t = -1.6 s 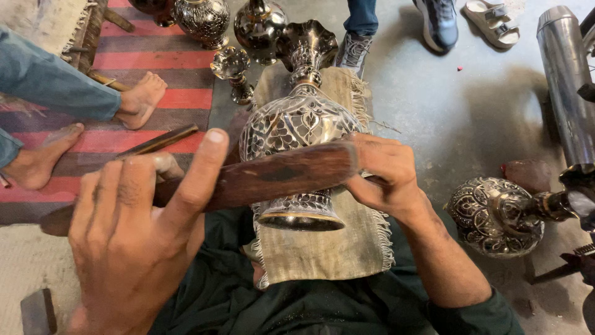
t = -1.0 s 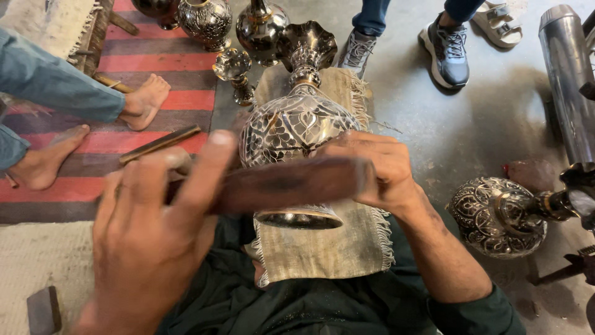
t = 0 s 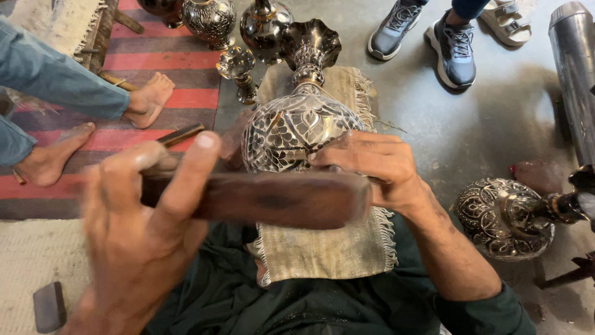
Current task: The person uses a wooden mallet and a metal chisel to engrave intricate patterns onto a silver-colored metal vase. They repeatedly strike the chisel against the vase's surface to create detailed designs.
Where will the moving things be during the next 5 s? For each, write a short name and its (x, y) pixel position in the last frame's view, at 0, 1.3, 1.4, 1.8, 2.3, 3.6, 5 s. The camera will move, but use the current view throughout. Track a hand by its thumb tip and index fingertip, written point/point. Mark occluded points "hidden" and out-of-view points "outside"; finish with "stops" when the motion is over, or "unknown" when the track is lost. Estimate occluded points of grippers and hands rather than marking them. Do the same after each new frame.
dark wooden mallet: (228, 197) (226, 167) (226, 164) (208, 182) (219, 178) (219, 201) (232, 187)
small metal chisel: (327, 167) (324, 154) (324, 153) (326, 158) (329, 164) hidden hidden
left hand: (194, 184)/(211, 144) (202, 188)/(197, 127) (204, 201)/(193, 128) (173, 172)/(194, 124) (221, 217)/(191, 149) (192, 199)/(220, 162) (206, 196)/(191, 141)
right hand: (329, 181)/(321, 160) (326, 163)/(319, 139) (322, 167)/(311, 145) (324, 165)/(312, 148) (329, 175)/(318, 163) (345, 168)/(328, 161) (341, 167)/(325, 153)

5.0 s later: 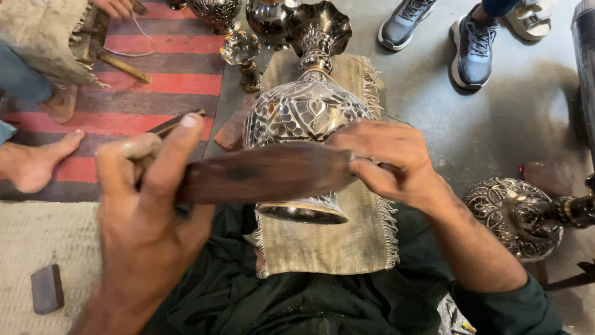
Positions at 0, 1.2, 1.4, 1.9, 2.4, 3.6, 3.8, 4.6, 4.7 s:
dark wooden mallet: (232, 177) (217, 191) (211, 186) (216, 175) (178, 169) (209, 175) (210, 173) (218, 172) (207, 166)
small metal chisel: hidden (304, 149) (304, 150) (306, 136) (305, 145) hidden hidden hidden hidden
left hand: (205, 185)/(191, 127) (232, 223)/(195, 179) (220, 215)/(179, 162) (191, 197)/(182, 149) (198, 196)/(133, 137) (189, 185)/(184, 143) (186, 182)/(184, 144) (193, 190)/(194, 140) (182, 185)/(183, 137)
right hand: (344, 160)/(329, 146) (312, 165)/(297, 138) (313, 164)/(297, 138) (308, 155)/(294, 132) (309, 165)/(301, 139) (309, 161)/(298, 150) (308, 162)/(298, 151) (314, 158)/(304, 152) (315, 157)/(302, 147)

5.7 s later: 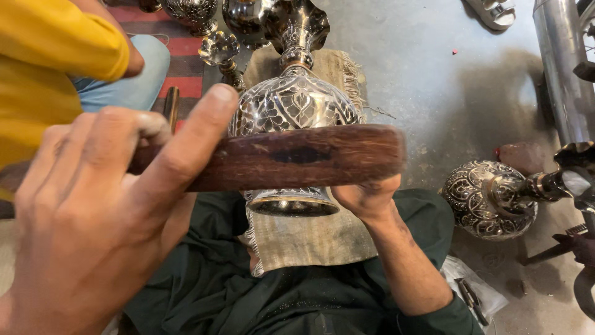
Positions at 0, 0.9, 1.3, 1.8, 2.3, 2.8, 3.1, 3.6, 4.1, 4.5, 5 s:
dark wooden mallet: (232, 163) (250, 164) (236, 161) (246, 165) (218, 158) (229, 166) (251, 174) (208, 149) (212, 159) (188, 148) (208, 155)
small metal chisel: hidden hidden hidden hidden hidden hidden (304, 140) (316, 131) (320, 128) (323, 127) hidden
left hand: (172, 157)/(231, 101) (177, 168)/(216, 94) (170, 146)/(230, 101) (182, 147)/(227, 96) (174, 155)/(216, 108) (163, 148)/(217, 105) (173, 143)/(214, 89) (190, 203)/(176, 117) (163, 173)/(190, 107) (147, 164)/(174, 104) (157, 160)/(180, 98)
right hand: (324, 161)/(338, 150) (322, 158)/(326, 155) (333, 157)/(325, 141) (314, 171)/(318, 146) (321, 153)/(316, 146) (323, 165)/(316, 149) (314, 161)/(313, 151) (314, 144)/(309, 126) (321, 145)/(316, 135) (316, 138)/(315, 120) (321, 143)/(318, 130)

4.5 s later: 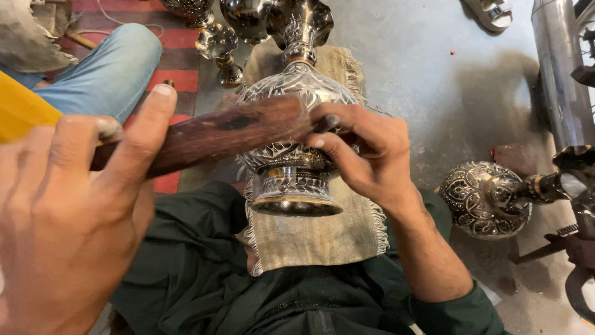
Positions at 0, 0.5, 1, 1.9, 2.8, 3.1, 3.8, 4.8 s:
dark wooden mallet: (186, 145) (207, 152) (201, 153) (216, 150) (193, 183) (227, 233) (198, 280) (212, 235)
small metal chisel: (323, 125) hidden hidden hidden (417, 127) (367, 213) (337, 225) (325, 116)
left hand: (142, 160)/(172, 99) (153, 156)/(178, 93) (160, 153)/(182, 94) (166, 152)/(182, 92) (187, 240)/(164, 198) (231, 261)/(220, 212) (247, 205)/(260, 193) (238, 260)/(221, 231)
right hand: (316, 136)/(314, 118) (321, 141)/(318, 128) (332, 141)/(319, 133) (321, 141)/(321, 143) (418, 129)/(414, 126) (360, 219)/(357, 213) (331, 220)/(342, 220) (327, 130)/(315, 101)

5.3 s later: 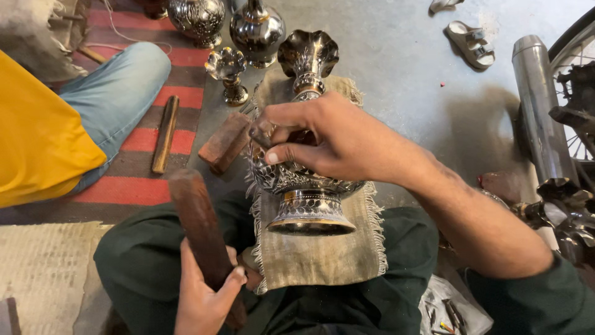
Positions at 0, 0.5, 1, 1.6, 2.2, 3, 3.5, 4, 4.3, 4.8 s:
dark wooden mallet: (205, 242) (197, 209) (200, 178) (167, 168) (152, 163) (159, 167) (198, 167) (170, 175) (178, 177) (184, 174)
left hand: (240, 270)/(214, 233) (222, 248)/(195, 205) (194, 217)/(177, 156) (181, 208)/(140, 148) (182, 188)/(129, 127) (179, 193)/(132, 139) (188, 204)/(175, 148) (196, 217)/(164, 171) (205, 222)/(170, 171) (194, 199)/(147, 142)
right hand: (265, 163)/(271, 145) (272, 163)/(272, 137) (274, 165)/(280, 148) (268, 161)/(273, 140) (270, 161)/(271, 141) (266, 163)/(273, 144) (271, 164)/(272, 145) (285, 160)/(268, 135) (284, 159)/(269, 136) (284, 165)/(277, 147)

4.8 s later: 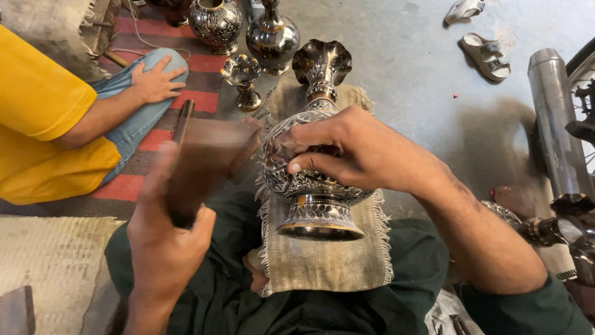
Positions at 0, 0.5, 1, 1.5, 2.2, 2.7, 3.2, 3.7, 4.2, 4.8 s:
dark wooden mallet: (197, 175) (188, 161) (205, 165) (186, 150) (211, 162) (199, 161) (191, 161) (195, 169) (208, 171) (186, 152)
left hand: (205, 200)/(164, 142) (198, 205)/(165, 142) (189, 194)/(185, 133) (196, 189)/(160, 124) (195, 200)/(193, 139) (191, 193)/(170, 133) (188, 204)/(166, 147) (210, 213)/(176, 155) (192, 213)/(184, 151) (198, 193)/(161, 129)
right hand: (294, 170)/(288, 152) (288, 162)/(279, 133) (288, 161)/(280, 142) (286, 163)/(279, 140) (286, 164)/(278, 146) (288, 165)/(279, 145) (297, 164)/(283, 143) (303, 169)/(287, 141) (297, 168)/(281, 149) (299, 169)/(288, 141)

